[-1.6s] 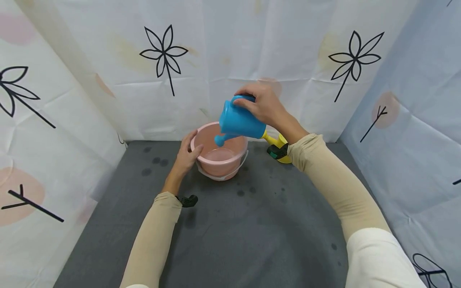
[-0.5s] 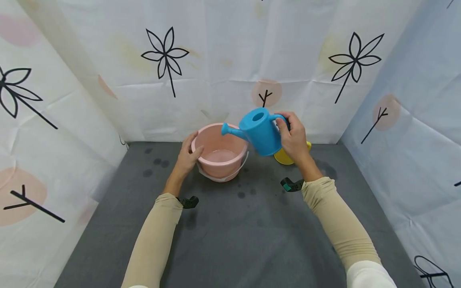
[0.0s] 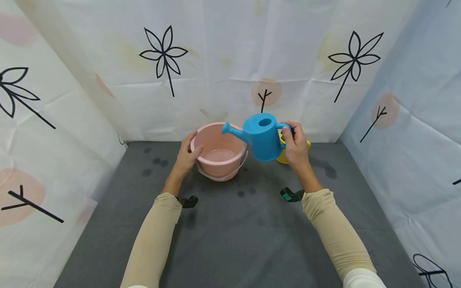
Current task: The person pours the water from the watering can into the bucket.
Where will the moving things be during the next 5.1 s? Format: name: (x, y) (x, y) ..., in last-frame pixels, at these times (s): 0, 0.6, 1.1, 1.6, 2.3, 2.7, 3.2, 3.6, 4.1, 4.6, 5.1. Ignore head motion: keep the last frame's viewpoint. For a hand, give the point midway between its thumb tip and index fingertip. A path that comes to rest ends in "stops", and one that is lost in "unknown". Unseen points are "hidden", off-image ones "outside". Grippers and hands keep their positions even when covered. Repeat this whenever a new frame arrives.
blue watering can: (264, 138) (292, 139) (317, 144) (334, 151) (339, 163) stops
right hand: (284, 126) (317, 130) (347, 141) (362, 155) (360, 167) (360, 169) (358, 170) (353, 174) (354, 172) (349, 161) (322, 153)

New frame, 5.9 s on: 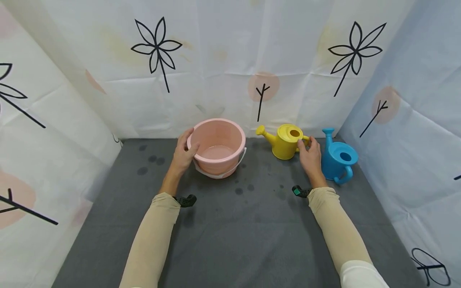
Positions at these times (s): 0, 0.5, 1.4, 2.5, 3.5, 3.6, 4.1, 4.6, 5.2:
yellow watering can: (287, 142) (287, 142) (282, 143) (283, 149) (282, 138) (280, 138) (271, 139) (266, 139) (264, 137)
right hand: (306, 138) (307, 139) (298, 143) (299, 140) (301, 131) (300, 130) (291, 129) (283, 128) (278, 124)

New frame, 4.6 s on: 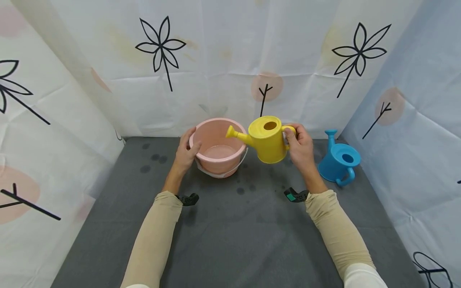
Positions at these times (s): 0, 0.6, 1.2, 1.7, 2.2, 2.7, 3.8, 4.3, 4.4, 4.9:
yellow watering can: (268, 139) (266, 137) (266, 136) (265, 136) (264, 135) stops
right hand: (286, 128) (280, 125) (279, 124) (277, 123) (275, 121) (272, 118) (267, 117) stops

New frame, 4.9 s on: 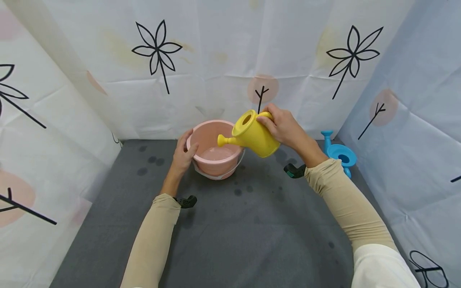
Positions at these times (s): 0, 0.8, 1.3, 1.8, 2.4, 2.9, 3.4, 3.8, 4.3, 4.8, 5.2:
right hand: (260, 118) (257, 117) (256, 116) (253, 116) (252, 116) (249, 115) (247, 115) stops

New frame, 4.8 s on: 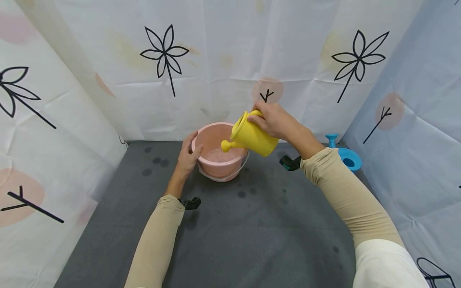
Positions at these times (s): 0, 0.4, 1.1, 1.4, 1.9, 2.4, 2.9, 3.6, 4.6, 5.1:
right hand: (251, 118) (250, 117) (249, 118) (250, 117) (249, 118) (247, 118) (245, 120) (246, 117) (243, 114) (237, 114)

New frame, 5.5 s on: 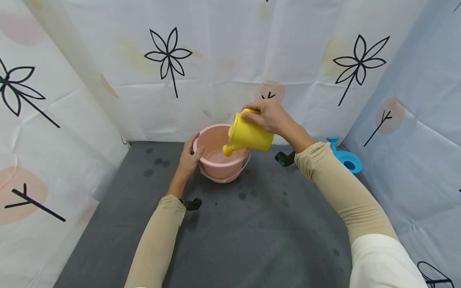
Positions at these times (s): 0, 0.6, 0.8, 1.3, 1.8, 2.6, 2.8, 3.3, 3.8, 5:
yellow watering can: (251, 133) (250, 132) (249, 132) (249, 132) (247, 133) (245, 133) (244, 133) (244, 131) (241, 128) (234, 125)
right hand: (240, 115) (237, 115) (236, 116) (235, 115) (232, 116) (228, 117) (228, 117) (228, 116) (225, 112) (215, 108)

